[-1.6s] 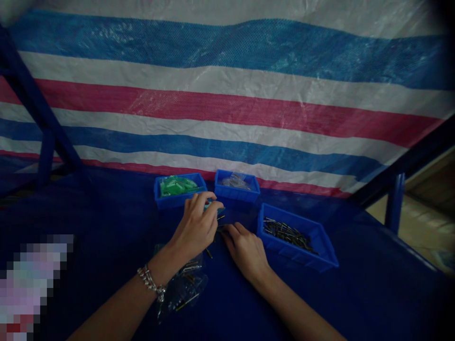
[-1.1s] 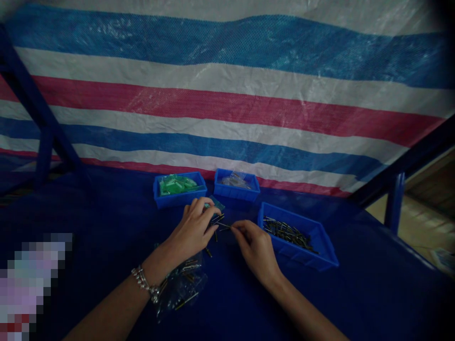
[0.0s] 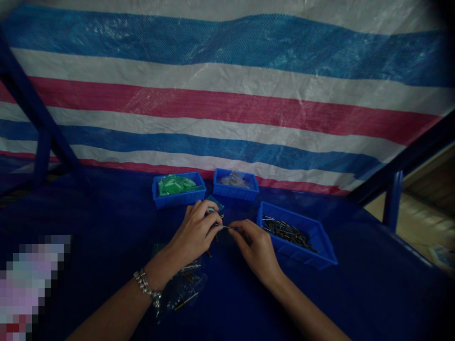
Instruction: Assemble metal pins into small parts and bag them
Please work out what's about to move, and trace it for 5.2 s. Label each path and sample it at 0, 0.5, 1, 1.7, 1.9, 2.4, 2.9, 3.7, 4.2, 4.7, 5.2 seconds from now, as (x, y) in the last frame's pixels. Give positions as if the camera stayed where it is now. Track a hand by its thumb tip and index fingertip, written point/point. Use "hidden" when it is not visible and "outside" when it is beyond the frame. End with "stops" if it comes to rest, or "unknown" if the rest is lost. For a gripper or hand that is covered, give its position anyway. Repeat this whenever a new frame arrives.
thin metal pin: (224, 226) (224, 227) (225, 227) (223, 224) (224, 226) (223, 225) (280, 208) hidden hidden hidden hidden
thin metal pin: (213, 234) (213, 234) (213, 234) (213, 234) (213, 234) (213, 234) (213, 234) (222, 233) (228, 232) (232, 225) (232, 226)
left hand: (220, 226)/(222, 227) (220, 226)/(221, 228) (220, 226)/(222, 227) (221, 225)/(222, 224) (221, 225)/(223, 224) (221, 224)/(222, 223) (210, 222)/(213, 220) (213, 229)/(214, 227) (227, 235)/(231, 232) (227, 226)/(228, 226) (226, 225)/(228, 226)
right hand: (233, 230)/(228, 229) (233, 231)/(227, 230) (232, 232)/(228, 228) (233, 230)/(226, 231) (231, 231)/(225, 232) (233, 230)/(227, 230) (290, 212)/(286, 211) (261, 218)/(256, 219) (237, 234)/(232, 234) (241, 227)/(237, 231) (240, 228)/(236, 232)

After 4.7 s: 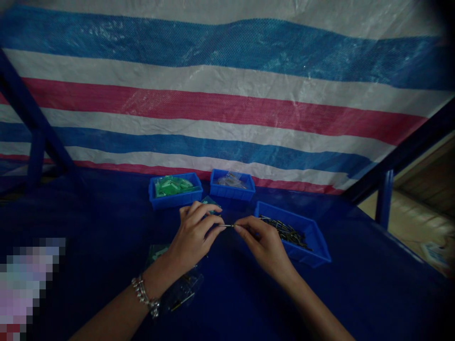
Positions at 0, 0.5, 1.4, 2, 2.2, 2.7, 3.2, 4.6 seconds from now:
left hand: (223, 227)/(224, 226) (222, 225)/(224, 227) (222, 225)/(223, 226) (222, 226)/(224, 226) (221, 225)/(223, 226) (220, 227)/(223, 220) (200, 222)/(208, 224) (189, 244)/(183, 245)
right hand: (237, 227)/(233, 231) (236, 229)/(232, 232) (236, 229)/(233, 231) (236, 229)/(234, 230) (236, 229)/(233, 230) (243, 223)/(239, 225) (282, 204)/(282, 207) (258, 215)/(255, 216)

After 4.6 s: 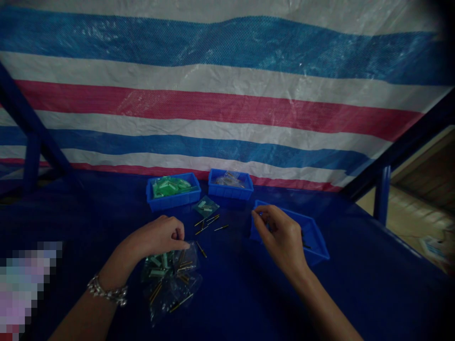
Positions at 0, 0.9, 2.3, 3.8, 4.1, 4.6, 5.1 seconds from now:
small clear bag of brass pins: (186, 256) (210, 247) (218, 233) (219, 227) (221, 226) (220, 225) (229, 216)
left hand: (188, 245)/(182, 246) (206, 246)/(201, 245) (212, 226)/(209, 230) (214, 228)/(206, 220) (215, 227)/(209, 217) (205, 213)/(206, 207) (193, 213)/(198, 208)
right hand: (256, 214)/(254, 215) (227, 235)/(223, 229) (228, 235)/(222, 231) (229, 230)/(228, 234) (231, 229)/(230, 235) (230, 229)/(231, 234) (236, 211)/(236, 214)

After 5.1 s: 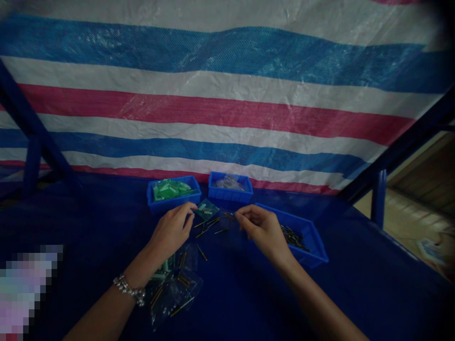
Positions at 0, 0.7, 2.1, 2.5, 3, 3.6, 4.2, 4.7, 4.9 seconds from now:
small clear bag of brass pins: (230, 219) (230, 183) stops
small bag of green parts: (207, 209) (207, 209) (222, 223) (220, 225) (216, 224) (215, 218) (206, 207) (204, 207) (201, 205)
left hand: (194, 216)/(198, 211) (190, 229)/(205, 224) (208, 225)/(211, 214) (217, 239)/(221, 233) (215, 233)/(219, 230) (212, 224)/(210, 229) (200, 216)/(205, 205) (199, 214)/(203, 204) (197, 213)/(200, 199)
right hand: (237, 214)/(236, 218) (246, 214)/(245, 200) (227, 236)/(228, 246) (225, 239)/(226, 247) (223, 240)/(221, 242) (224, 238)/(222, 234) stops

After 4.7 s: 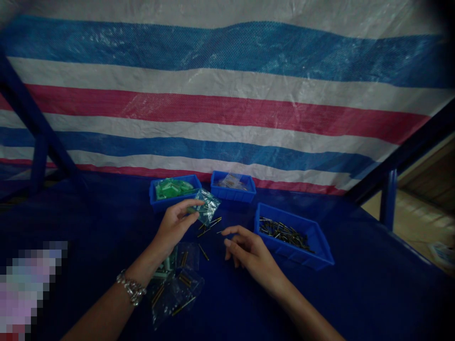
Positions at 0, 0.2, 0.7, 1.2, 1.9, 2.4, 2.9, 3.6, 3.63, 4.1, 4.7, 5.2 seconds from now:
thin metal pin with brass tip: (204, 252) (204, 252) (204, 252) (204, 252) (204, 252) (204, 252) (204, 252) (207, 246) (208, 245) (220, 231) stops
small bag of green parts: (205, 207) (203, 204) (182, 186) (164, 178) (167, 186) stops
left hand: (200, 213)/(204, 203) (198, 212)/(202, 198) (184, 202)/(179, 182) (172, 200)/(163, 178) (167, 204)/(166, 186) (166, 206)/(165, 189) (165, 206)/(163, 189) (165, 202)/(162, 186) (166, 202)/(164, 186) (209, 229)/(217, 219) (212, 227)/(215, 228) (213, 228)/(216, 229)
right hand: (224, 240)/(222, 236) (224, 240)/(222, 237) (224, 241)/(221, 238) (223, 243)/(221, 238) (222, 244)/(219, 240) (215, 260)/(214, 254) (212, 259)/(211, 259) (220, 249)/(216, 252) (220, 248)/(217, 251) (229, 234)/(227, 237) (230, 234)/(227, 233) (230, 235)/(227, 233)

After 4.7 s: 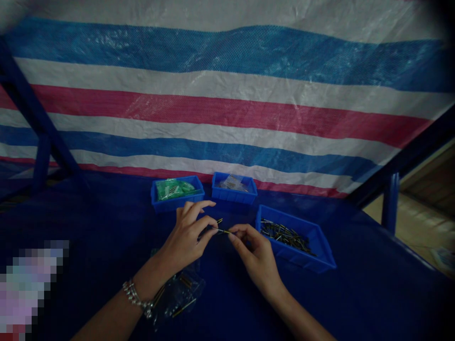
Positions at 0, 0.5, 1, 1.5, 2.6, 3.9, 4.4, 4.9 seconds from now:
thin metal pin with brass tip: (223, 231) (223, 231) (223, 232) (223, 231) (274, 209) hidden hidden hidden
left hand: (214, 228)/(217, 230) (215, 229)/(218, 230) (216, 231)/(219, 229) (217, 231)/(219, 230) (204, 226)/(207, 223) (219, 235)/(220, 234) (219, 233)/(220, 232) (219, 231)/(220, 231)
right hand: (231, 236)/(229, 234) (231, 237)/(228, 234) (233, 235)/(229, 236) (234, 233)/(231, 238) (281, 217)/(280, 216) (234, 241)/(229, 235) (238, 237)/(232, 236) (238, 238)/(232, 234)

